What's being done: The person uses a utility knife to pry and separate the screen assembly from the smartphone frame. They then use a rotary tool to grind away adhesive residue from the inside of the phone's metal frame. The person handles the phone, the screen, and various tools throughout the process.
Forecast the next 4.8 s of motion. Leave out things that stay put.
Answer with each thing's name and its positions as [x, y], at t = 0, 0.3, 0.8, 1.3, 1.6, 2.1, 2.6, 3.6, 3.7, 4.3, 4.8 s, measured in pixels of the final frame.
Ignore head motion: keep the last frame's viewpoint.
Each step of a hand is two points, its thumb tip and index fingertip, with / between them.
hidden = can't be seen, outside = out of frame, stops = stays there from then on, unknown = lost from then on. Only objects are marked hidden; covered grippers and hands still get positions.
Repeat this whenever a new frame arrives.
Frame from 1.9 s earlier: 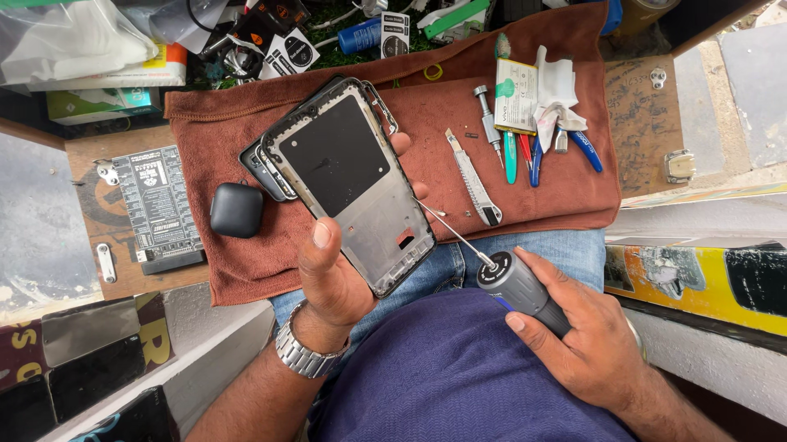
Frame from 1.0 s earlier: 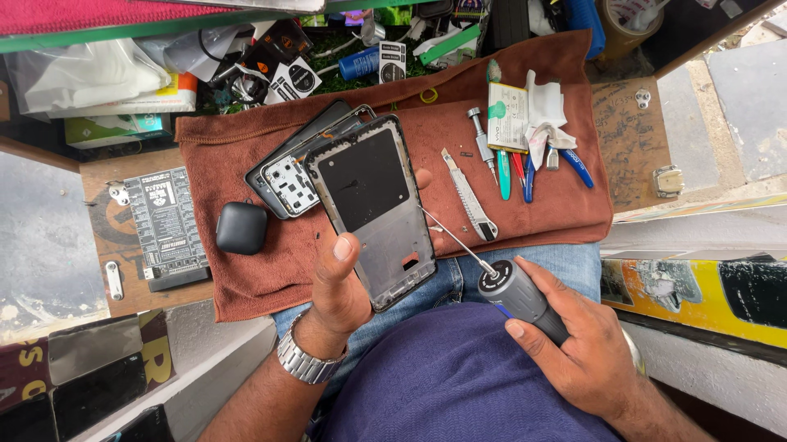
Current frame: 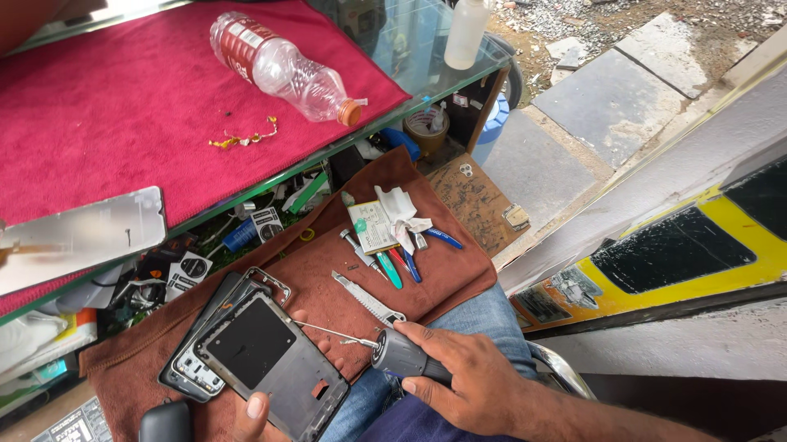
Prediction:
metal smartphone frame with black patch: [273, 366] [278, 364] [275, 357] [277, 365] [279, 365] [288, 358] [321, 351] [309, 336] stops
gray rotary tool: [406, 356] [408, 356] [394, 347] [402, 333] [399, 329] [386, 275] [364, 280] [375, 296] stops
left hand: [262, 381]/[267, 314] [271, 384]/[263, 317] [268, 388]/[277, 321] [261, 398]/[287, 316] [262, 397]/[293, 316] [256, 356]/[296, 313] [312, 341]/[295, 315] [329, 336]/[330, 322] [326, 338]/[328, 322] [331, 341]/[331, 325] [333, 331]/[331, 324]
right hand: [408, 385]/[401, 321] [410, 386]/[405, 322] [398, 372]/[392, 309] [401, 361]/[395, 296] [397, 354]/[392, 291] [388, 297]/[385, 251] [374, 305]/[370, 253] [464, 50]/[454, 46] [441, 50]/[434, 45] outside/[396, 1] outside

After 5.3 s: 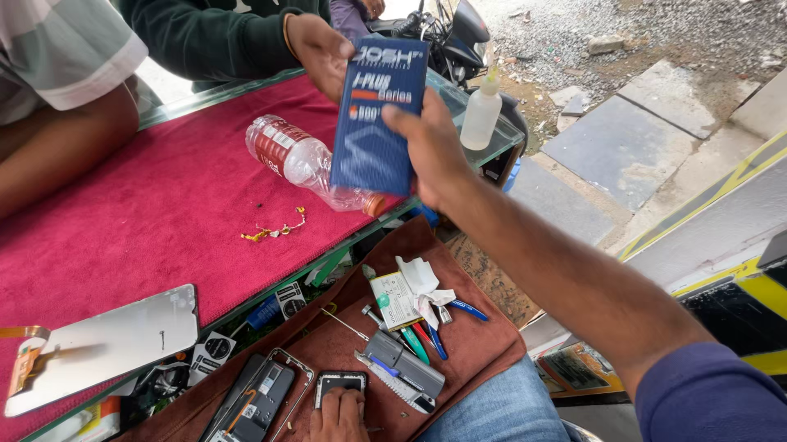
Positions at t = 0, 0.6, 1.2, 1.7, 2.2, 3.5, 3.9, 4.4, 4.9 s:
metal smartphone frame with black patch: [341, 399] [336, 413] [321, 436] [324, 433] [335, 425] outside outside outside outside
gray rotary tool: [403, 365] [403, 365] [403, 365] [403, 365] [403, 365] [403, 365] [403, 365] [377, 363] [439, 414]
blue JOSH battery box: [379, 115] [344, 342] [326, 306] hidden hidden hidden [328, 263] stops
left hand: [359, 414]/[358, 402] [359, 426]/[356, 387] [356, 409]/[346, 414] [346, 409]/[340, 414] [350, 410]/[346, 401] outside/[397, 411] [441, 430]/[406, 384] [338, 425]/[303, 393] outside/[280, 408]
right hand: [385, 110]/[388, 91] [389, 328]/[365, 324] [366, 293]/[338, 291] [309, 291]/[290, 275] [382, 226]/[375, 214] [427, 381]/[409, 368] [495, 378]/[505, 382] [375, 385]/[380, 339] [434, 389]/[414, 392]

